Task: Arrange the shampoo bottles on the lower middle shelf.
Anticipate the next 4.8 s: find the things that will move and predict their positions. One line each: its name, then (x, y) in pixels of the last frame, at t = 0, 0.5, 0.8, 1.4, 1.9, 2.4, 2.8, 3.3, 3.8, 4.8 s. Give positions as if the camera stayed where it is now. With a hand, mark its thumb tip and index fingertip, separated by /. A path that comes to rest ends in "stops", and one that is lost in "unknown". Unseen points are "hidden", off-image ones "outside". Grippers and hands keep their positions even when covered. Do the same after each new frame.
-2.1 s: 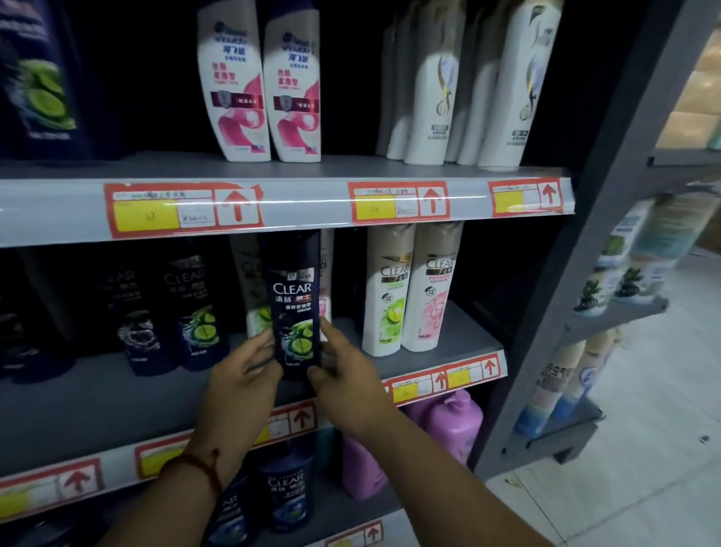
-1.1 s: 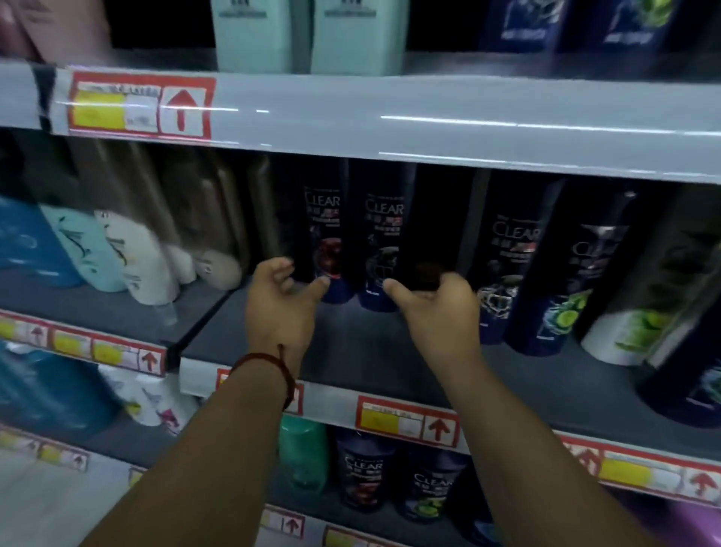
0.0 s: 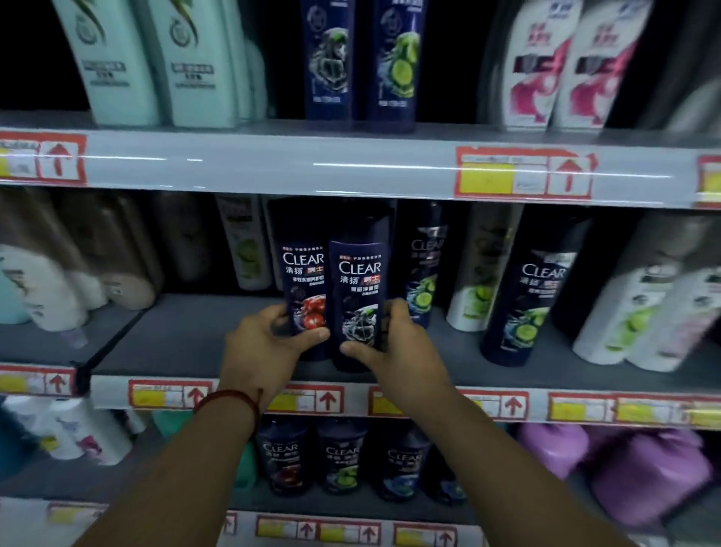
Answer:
navy Clear bottle with red label: (304, 280) (364, 280) stops
navy Clear bottle with charcoal label: (359, 284) (426, 283) (418, 291) stops
white Clear bottle with green label: (633, 293) (633, 293) (633, 293) (633, 293) (629, 286) (662, 296) (692, 305) (425, 319) (182, 297) (221, 259)
white Clear bottle with pink label: (687, 305) (687, 305) (687, 305) (687, 305) (697, 291) outside outside (522, 306) (264, 293) (293, 259)
left hand: (328, 326)/(310, 308) (384, 332)/(363, 304) (386, 355)/(368, 362) (617, 353)/(594, 325) (641, 332)/(606, 304) (659, 352)/(636, 315) (683, 381)/(675, 330) (442, 404)/(425, 344) (209, 359)/(200, 320) (227, 308)/(225, 301)
right hand: (342, 341)/(372, 308) (404, 333)/(429, 306) (444, 350)/(464, 304) (647, 342)/(661, 320) (678, 331)/(705, 306) (693, 331)/outside outside (483, 364)/(513, 313) (248, 335)/(276, 307) (283, 325)/(292, 325)

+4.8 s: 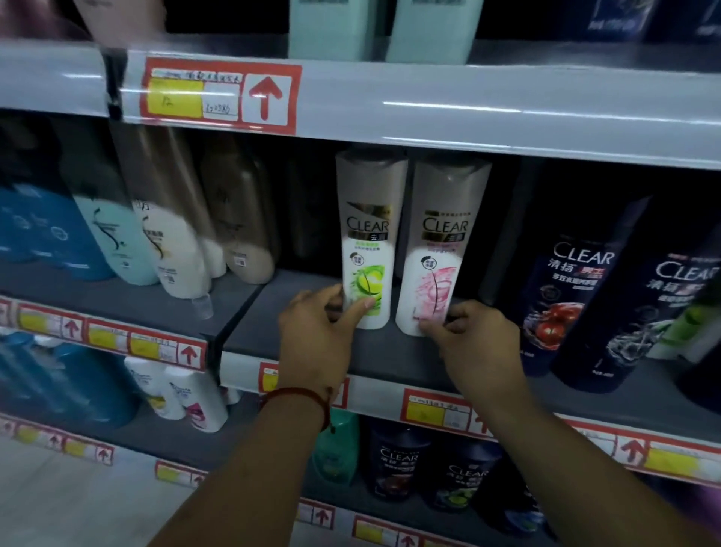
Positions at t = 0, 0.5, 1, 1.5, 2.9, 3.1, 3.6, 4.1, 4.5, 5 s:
navy Clear bottle with lime label: (706, 381) (706, 381) (706, 381) (706, 381) (706, 381) (706, 381) (706, 381) outside outside outside
white Clear bottle with green label: (370, 239) (368, 220) (370, 214) (370, 214) (370, 229) stops
white Clear bottle with pink label: (440, 246) (429, 226) (426, 217) (426, 217) (424, 237) stops
left hand: (371, 296)/(363, 287) (361, 273)/(353, 276) (362, 267)/(349, 266) (365, 270)/(347, 267) (564, 323)/(537, 304) (567, 331)/(521, 353) outside/(717, 362) outside outside outside
right hand: (424, 322)/(435, 324) (409, 291)/(426, 295) (407, 284)/(427, 299) (405, 287)/(427, 303) (626, 340)/(668, 304) (636, 352)/(664, 313) outside outside outside outside

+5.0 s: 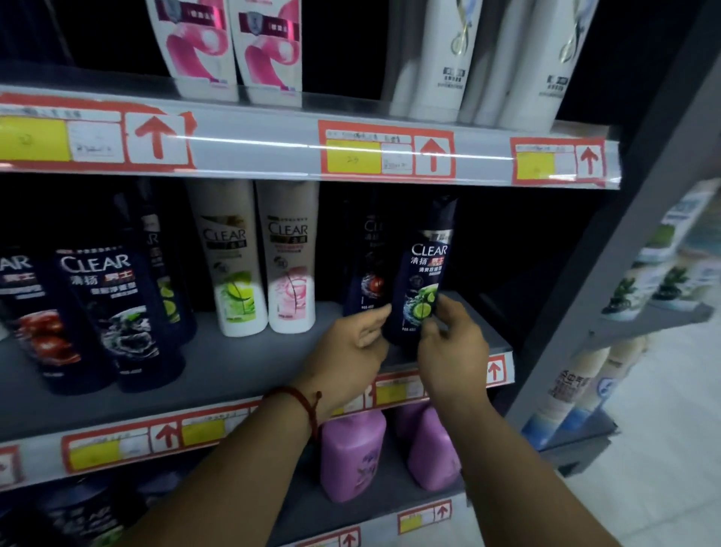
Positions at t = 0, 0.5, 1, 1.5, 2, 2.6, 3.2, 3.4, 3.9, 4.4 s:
navy Clear bottle with red label: (32, 307) (32, 307) (32, 307) (58, 294) (240, 289) (355, 275) (386, 273) (381, 280) stops
navy Clear bottle with charcoal label: (113, 299) (113, 299) (113, 299) (159, 285) (320, 282) (416, 282) (439, 278) (440, 278) (435, 288) (435, 288)
left hand: (381, 347)/(384, 303) (238, 374)/(236, 337) (27, 352)/outside (85, 338)/(65, 306) (255, 328)/(234, 297) (360, 310)/(342, 281) (378, 325)/(362, 294) (377, 345)/(355, 308) (263, 371)/(248, 323) (84, 328)/(57, 321)
right hand: (434, 323)/(432, 294) (308, 351)/(344, 308) (84, 343)/(168, 290) (129, 334)/(183, 314) (286, 328)/(328, 315) (380, 324)/(416, 306) (402, 320)/(434, 304) (406, 326)/(430, 307) (344, 363)/(371, 309) (158, 334)/(190, 301)

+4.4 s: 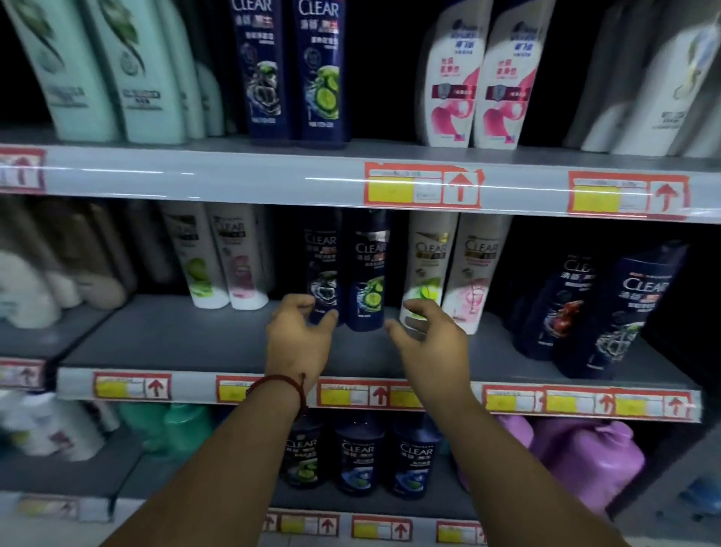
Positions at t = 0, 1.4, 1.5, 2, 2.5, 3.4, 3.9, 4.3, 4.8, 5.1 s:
navy Clear bottle with charcoal label: (322, 265) (433, 284) (448, 287) (470, 288) stops
navy Clear bottle with lime label: (368, 268) (490, 289) (506, 293) (529, 292) (518, 305) stops
white Clear bottle with green label: hidden (323, 254) (323, 254) (323, 254) (323, 254) (321, 255) (247, 269) (165, 263) (187, 260) (191, 258)
white Clear bottle with pink label: hidden (362, 256) (362, 256) (362, 256) (362, 256) (365, 258) (300, 271) (234, 262) stops
left hand: (335, 307)/(315, 300) (443, 334)/(420, 310) (455, 336)/(435, 312) (430, 331)/(410, 315) (322, 309)/(309, 297) (325, 297)/(304, 284) (254, 318)/(251, 299) (178, 313)/(171, 289) (180, 309)/(179, 288) (182, 305)/(178, 284)
right hand: (389, 319)/(404, 298) (457, 333)/(486, 326) (472, 334)/(502, 330) (485, 328)/(509, 331) (362, 310)/(382, 294) (350, 307)/(366, 301) (293, 332)/(300, 314) (228, 321)/(241, 304) (226, 317)/(244, 298) (230, 317)/(248, 296)

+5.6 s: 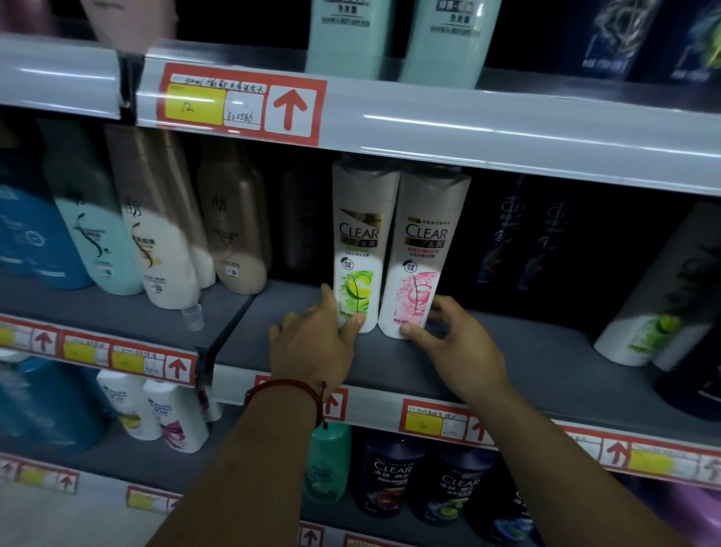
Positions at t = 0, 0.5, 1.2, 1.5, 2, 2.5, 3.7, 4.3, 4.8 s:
navy Clear bottle with charcoal label: (696, 378) (696, 378) outside outside (620, 310) (509, 282) stops
navy Clear bottle with lime label: outside outside outside outside (681, 319) (553, 289) stops
white Clear bottle with green label: (665, 293) (665, 293) (665, 293) (665, 293) (665, 293) (665, 293) (662, 294) (649, 322) (492, 306)
white Clear bottle with pink label: hidden hidden hidden hidden outside outside outside outside (586, 318)
left hand: (357, 311)/(331, 284) (431, 355)/(394, 307) outside outside (632, 365)/(595, 326) (525, 334)/(492, 308) (668, 339)/(625, 323) (676, 395)/(615, 345) (505, 374)/(480, 327)
right hand: (401, 323)/(418, 300) (474, 353)/(493, 296) outside outside (662, 362)/(682, 352) (552, 345)/(556, 326) (684, 346)/(717, 341) (672, 399)/(688, 369) (538, 388)/(550, 350)

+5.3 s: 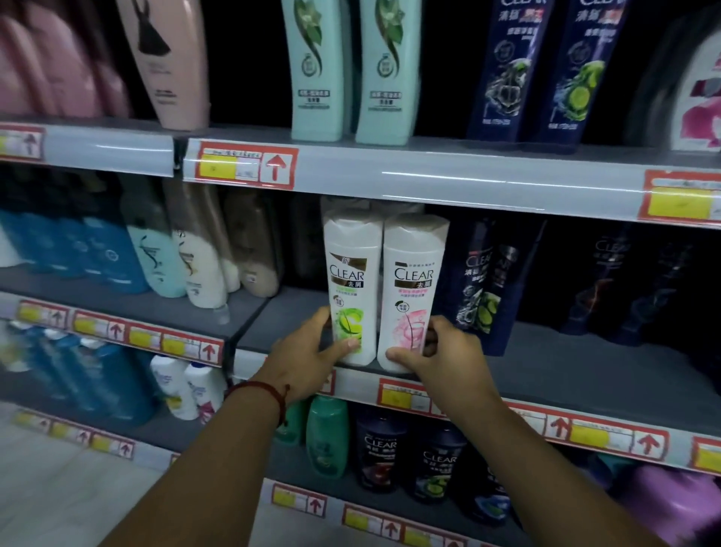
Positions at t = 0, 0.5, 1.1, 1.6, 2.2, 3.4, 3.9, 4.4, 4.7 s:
navy Clear bottle with charcoal label: (467, 276) (467, 276) (467, 276) (467, 276) (468, 280) (675, 311) (695, 309) stops
navy Clear bottle with lime label: (502, 288) (502, 288) (502, 288) (502, 288) (506, 280) outside outside stops
white Clear bottle with green label: (351, 289) (339, 279) (342, 277) (340, 287) stops
white Clear bottle with pink label: (411, 293) (397, 284) stops
left hand: (359, 336)/(350, 306) (342, 326)/(336, 303) (350, 332)/(338, 323) (436, 336)/(424, 333) (470, 326)/(453, 303) (678, 362)/(647, 333) (571, 317)/(570, 316) (534, 295)/(539, 310) (516, 293)/(521, 308)
right hand: (391, 349)/(416, 337) (375, 337)/(400, 317) (382, 339)/(401, 317) (494, 332)/(516, 325) (483, 317)/(506, 309) (694, 368)/outside (625, 346)/(617, 322) (587, 354)/(591, 320) (584, 359)/(582, 319)

